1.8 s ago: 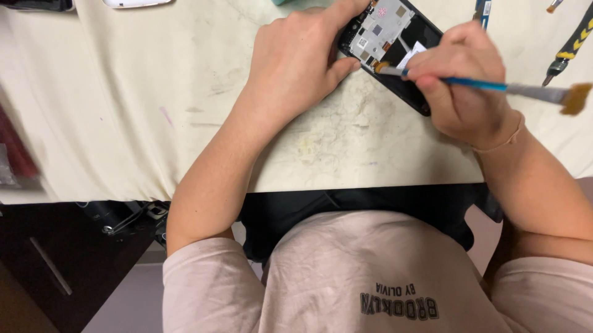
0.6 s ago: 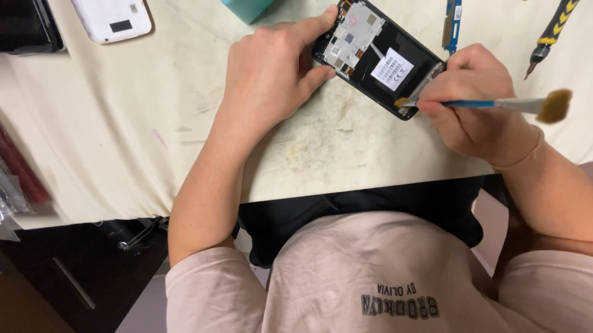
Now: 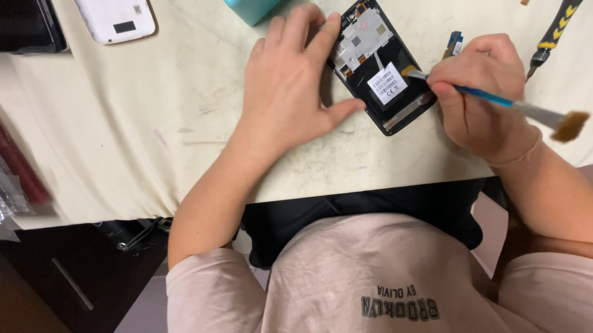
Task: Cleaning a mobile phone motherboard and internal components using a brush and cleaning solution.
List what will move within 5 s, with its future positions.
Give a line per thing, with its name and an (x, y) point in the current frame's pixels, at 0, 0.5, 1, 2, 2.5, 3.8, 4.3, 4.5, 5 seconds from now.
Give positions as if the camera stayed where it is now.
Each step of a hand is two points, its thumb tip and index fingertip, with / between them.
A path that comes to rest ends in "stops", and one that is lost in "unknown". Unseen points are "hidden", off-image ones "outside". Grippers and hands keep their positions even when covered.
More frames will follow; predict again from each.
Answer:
blue double-ended brush: (489, 97) (490, 93) (461, 118) (471, 111) (494, 171) (477, 161) (526, 130) (478, 172) (499, 157)
left hand: (361, 106)/(333, 17) (374, 121)/(332, 18) (375, 120)/(333, 17) (378, 120)/(332, 29) (400, 125)/(335, 20) (393, 121)/(330, 28) (395, 122)/(331, 27) (394, 120)/(331, 24) (395, 124)/(324, 23)
right hand: (443, 77)/(435, 78) (445, 78)/(431, 83) (417, 103)/(406, 99) (428, 110)/(411, 112) (467, 130)/(452, 123) (420, 143)/(410, 138) (463, 111)/(448, 112) (425, 139)/(417, 133) (447, 129)/(437, 125)

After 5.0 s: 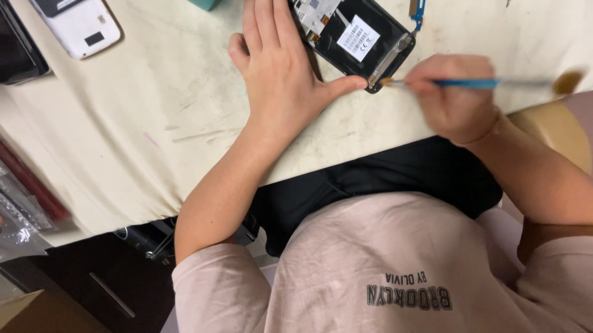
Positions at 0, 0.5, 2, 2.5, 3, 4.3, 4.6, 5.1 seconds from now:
opened black phone chassis: (348, 26) (344, 22) outside outside outside outside outside outside
blue double-ended brush: (473, 83) outside stops
long black-handled brush: hidden hidden outside outside outside (465, 13) (439, 27) (422, 20)
left hand: (373, 81)/outside (359, 69)/outside outside outside outside outside outside outside
right hand: (427, 74)/(419, 74) outside outside outside outside outside outside outside

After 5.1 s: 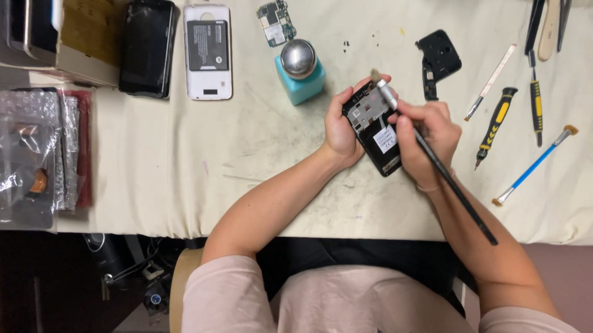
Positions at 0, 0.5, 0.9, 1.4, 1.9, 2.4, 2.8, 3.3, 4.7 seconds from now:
opened black phone chassis: (378, 128) (377, 122) (371, 117) (371, 116) (374, 117) (373, 116) (374, 118) (373, 119) (379, 120)
long black-handled brush: (434, 159) (413, 187) (417, 170) (419, 171) (439, 169) (422, 191) (431, 180) (434, 184) (462, 196)
left hand: (349, 89)/(387, 77) (348, 84)/(387, 73) (335, 72)/(385, 65) (344, 73)/(385, 70) (346, 74)/(389, 71) (342, 74)/(383, 74) (342, 75)/(382, 85) (344, 76)/(385, 85) (350, 77)/(392, 90)
right hand: (401, 120)/(397, 107) (384, 151)/(373, 130) (389, 138)/(381, 117) (393, 143)/(377, 127) (418, 144)/(404, 127) (399, 166)/(385, 150) (408, 157)/(397, 140) (415, 160)/(401, 144) (442, 174)/(425, 158)

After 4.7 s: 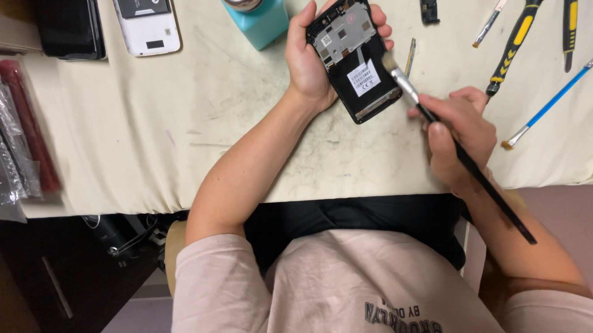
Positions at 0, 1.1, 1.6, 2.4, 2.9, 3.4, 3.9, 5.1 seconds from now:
opened black phone chassis: (355, 60) (355, 64) (356, 37) (352, 67) (357, 56) (357, 60) (353, 54) (352, 59)
long black-handled brush: (458, 148) (434, 131) (407, 138) (404, 131) (401, 129) (430, 103) (401, 126) (414, 109)
left hand: (314, 4)/(368, 15) (319, 10)/outside (327, 14)/outside outside (323, 3)/outside outside (312, 1)/outside (314, 9)/outside
right hand: (434, 123)/(416, 103) (360, 63)/(347, 42) (339, 76)/(321, 52) (348, 66)/(333, 41) (347, 68)/(346, 60) (388, 54)/(374, 40) (364, 79)/(347, 64) (382, 62)/(370, 46)

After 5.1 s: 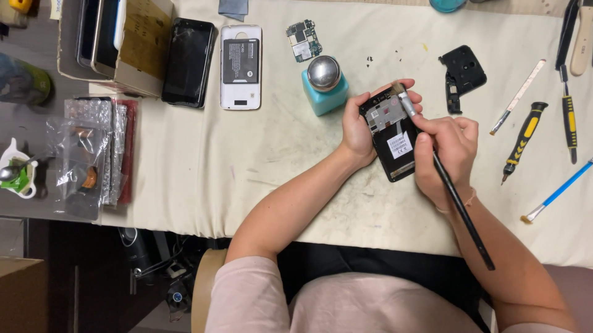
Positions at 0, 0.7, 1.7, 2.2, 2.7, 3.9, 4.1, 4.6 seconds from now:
long black-handled brush: (444, 176) (448, 177) (467, 174) (486, 159) (484, 159) (450, 167) (461, 164) (436, 184)
left hand: (367, 94)/(413, 82) (374, 95)/(415, 87) (380, 92)/(424, 95) (385, 93)/(428, 100) (387, 93)/(430, 102) (373, 88)/(410, 84) (371, 87)/(408, 82) (372, 86)/(413, 81)
right hand: (419, 137)/(410, 125) (424, 136)/(412, 131) (424, 138)/(414, 137) (434, 133)/(423, 131) (440, 130)/(429, 127) (422, 134)/(409, 129) (426, 130)/(416, 124) (403, 145)/(396, 141)

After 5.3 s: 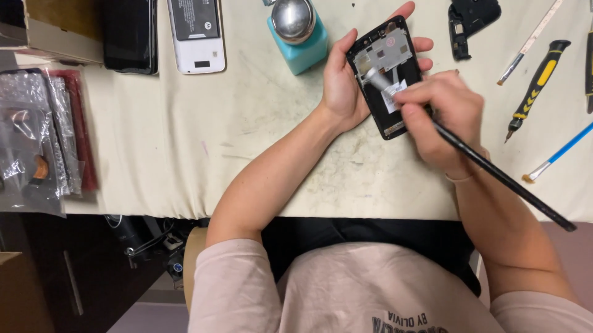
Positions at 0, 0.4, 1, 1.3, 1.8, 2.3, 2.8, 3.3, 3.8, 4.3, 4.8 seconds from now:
opened black phone chassis: (386, 78) (388, 87) (388, 89) (389, 89) (391, 88) (388, 86) (392, 79) (392, 79) (396, 87) (394, 95) (394, 85)
long black-handled brush: (462, 146) (467, 137) (484, 110) (484, 98) (489, 113) (515, 105) (493, 197) (504, 179) (502, 126) (469, 151) (462, 155)
left hand: (357, 31)/(408, 8) (362, 29)/(419, 24) (365, 32)/(426, 69) (368, 34)/(428, 69) (371, 35)/(429, 68) (358, 36)/(419, 55) (345, 44)/(391, 26) (351, 42)/(401, 17) (367, 44)/(405, 19) (370, 40)/(413, 22) (372, 38)/(406, 16)
right hand: (413, 99)/(403, 96) (414, 100)/(404, 93) (431, 100)/(418, 115) (452, 78)/(433, 86) (435, 105)/(425, 123) (484, 71)/(463, 93) (469, 157)/(446, 155) (480, 137)/(454, 129) (415, 64)/(401, 53) (393, 89)/(383, 66) (396, 95)/(377, 69)

